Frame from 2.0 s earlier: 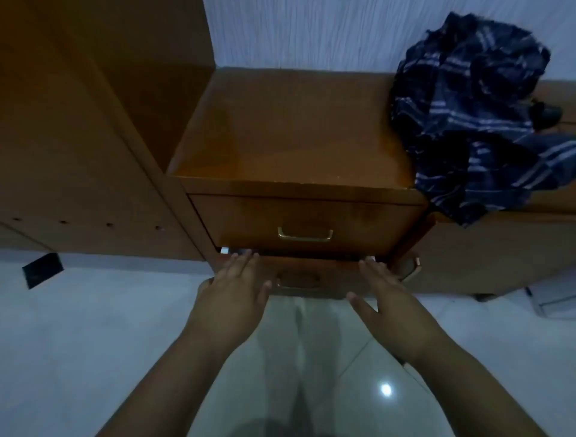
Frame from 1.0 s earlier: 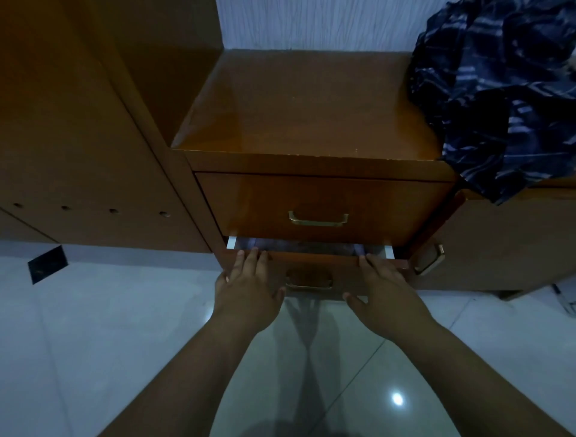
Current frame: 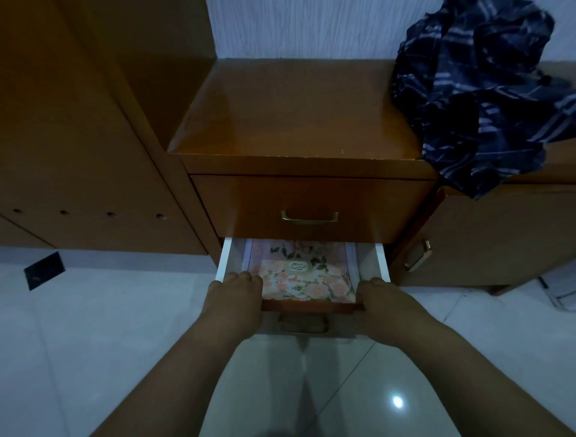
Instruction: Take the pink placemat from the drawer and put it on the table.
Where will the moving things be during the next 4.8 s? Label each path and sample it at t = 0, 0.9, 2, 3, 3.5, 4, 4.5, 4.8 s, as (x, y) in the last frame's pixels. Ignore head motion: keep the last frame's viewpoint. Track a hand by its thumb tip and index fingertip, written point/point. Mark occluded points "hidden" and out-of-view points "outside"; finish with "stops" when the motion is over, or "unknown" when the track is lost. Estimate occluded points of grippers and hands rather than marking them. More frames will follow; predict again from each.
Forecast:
wooden drawer with brass handle: (303, 312) (302, 316) (303, 329) stops
pink floral placemat: (300, 269) (300, 269) (292, 271) (302, 256) (302, 289) (309, 296) (316, 308) (326, 326)
left hand: (255, 303)/(254, 284) (258, 303)/(261, 296) (257, 310)/(254, 309) (303, 281)/(327, 257) (326, 301)/(319, 308) (276, 292)/(257, 285) (266, 295)/(268, 268) (280, 304)/(276, 270)
right hand: (356, 311)/(362, 304) (333, 298)/(329, 287) (356, 299)/(337, 286) (359, 252)/(353, 252) (355, 301)/(351, 276) (359, 291)/(356, 272) (365, 289)/(362, 268) (370, 312)/(358, 283)

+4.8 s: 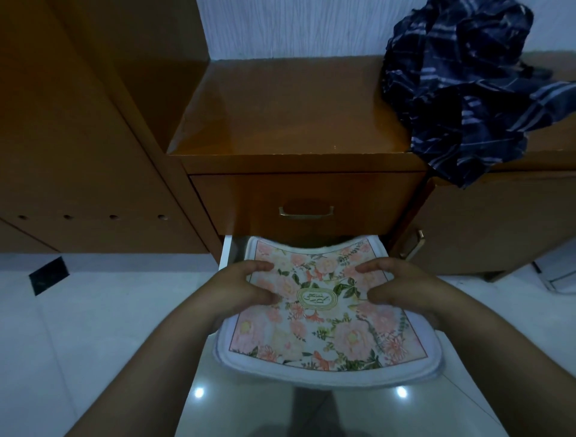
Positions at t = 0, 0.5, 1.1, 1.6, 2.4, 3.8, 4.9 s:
pink floral placemat: (318, 300) (326, 297) (329, 271) (331, 268) hidden hidden hidden
left hand: (281, 296)/(276, 264) (264, 285)/(273, 258) (268, 266)/(263, 223) (272, 254)/(261, 206) unknown
right hand: (367, 300)/(354, 273) (386, 285)/(378, 255) (389, 260)/(392, 221) (389, 254)/(392, 215) unknown

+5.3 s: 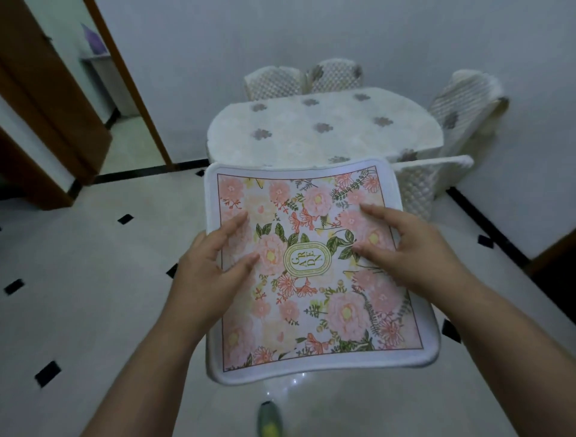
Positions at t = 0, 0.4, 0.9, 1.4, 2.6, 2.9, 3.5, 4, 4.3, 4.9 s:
pink floral placemat: (309, 260) (332, 208) (379, 159) (386, 130) (339, 101) (334, 104) (332, 122) stops
left hand: (255, 254)/(243, 210) (293, 189)/(293, 156) (352, 138)/(349, 112) (361, 116)/(358, 92) (321, 108)/(320, 93) (317, 106)/(314, 97) (321, 137)/(309, 133) (319, 135)/(312, 132) stops
right hand: (353, 248)/(362, 204) (370, 200)/(387, 170) (414, 146)/(424, 123) (416, 113)/(421, 94) (366, 93)/(359, 83) (357, 96)/(352, 91) (353, 136)/(354, 130) stops

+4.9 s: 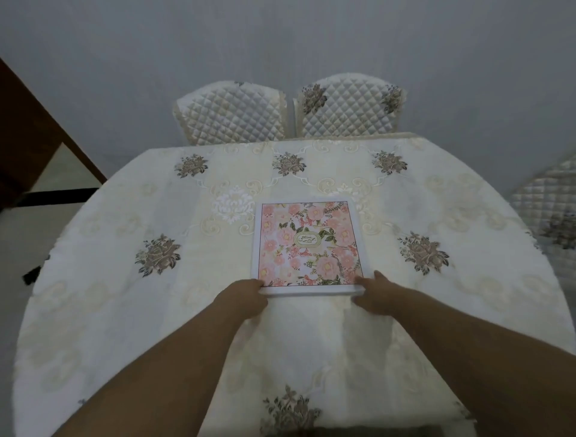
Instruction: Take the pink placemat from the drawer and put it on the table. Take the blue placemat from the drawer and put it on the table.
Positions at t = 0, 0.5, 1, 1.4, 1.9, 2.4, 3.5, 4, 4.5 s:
left hand: (262, 297)/(263, 282) (182, 358)/(191, 320) outside unknown
right hand: (351, 296)/(355, 269) (297, 385)/(312, 312) outside unknown

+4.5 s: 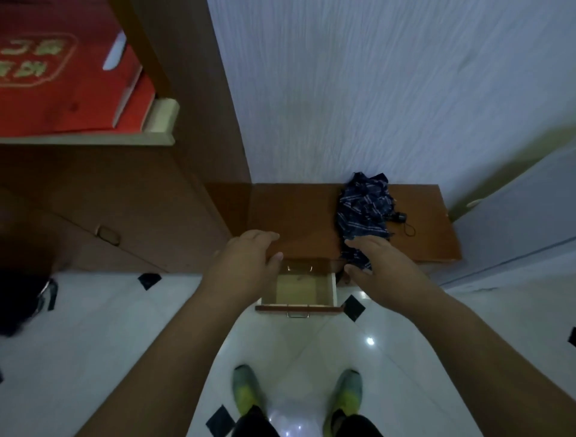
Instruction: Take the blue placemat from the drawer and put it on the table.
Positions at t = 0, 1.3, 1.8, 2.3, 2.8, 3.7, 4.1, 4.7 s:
wooden drawer with brass handle: (300, 267) (300, 267) (300, 272) (299, 288) (299, 287) (298, 304) stops
left hand: (282, 252)/(278, 231) (294, 283)/(292, 266) (292, 287)/(293, 272) (282, 282)/(282, 269) (283, 278)/(276, 262) (289, 301)/(280, 274) (284, 296)/(284, 273) (288, 291)/(285, 281)
right hand: (346, 264)/(347, 237) (310, 284)/(310, 267) (304, 284)/(306, 273) (318, 283)/(319, 273) (321, 277)/(327, 260) (320, 284)/(321, 273) (313, 283)/(315, 272) (307, 285)/(314, 272)

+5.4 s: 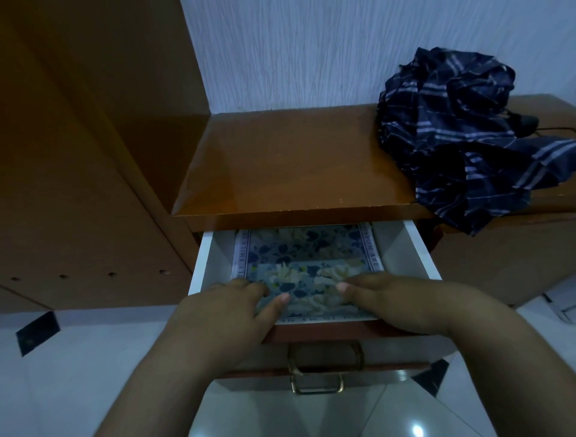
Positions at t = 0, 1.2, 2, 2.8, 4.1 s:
blue floral placemat: (308, 270) (322, 250) (332, 261) (328, 270) (325, 288)
left hand: (287, 294)/(272, 289) (300, 275)/(314, 249) (300, 289)/(324, 270) (282, 269)/(271, 259) (263, 265)/(267, 249)
right hand: (334, 283)/(335, 279) (403, 211)/(382, 227) (393, 248)/(375, 236) (399, 268)/(379, 228) (400, 280)/(373, 243)

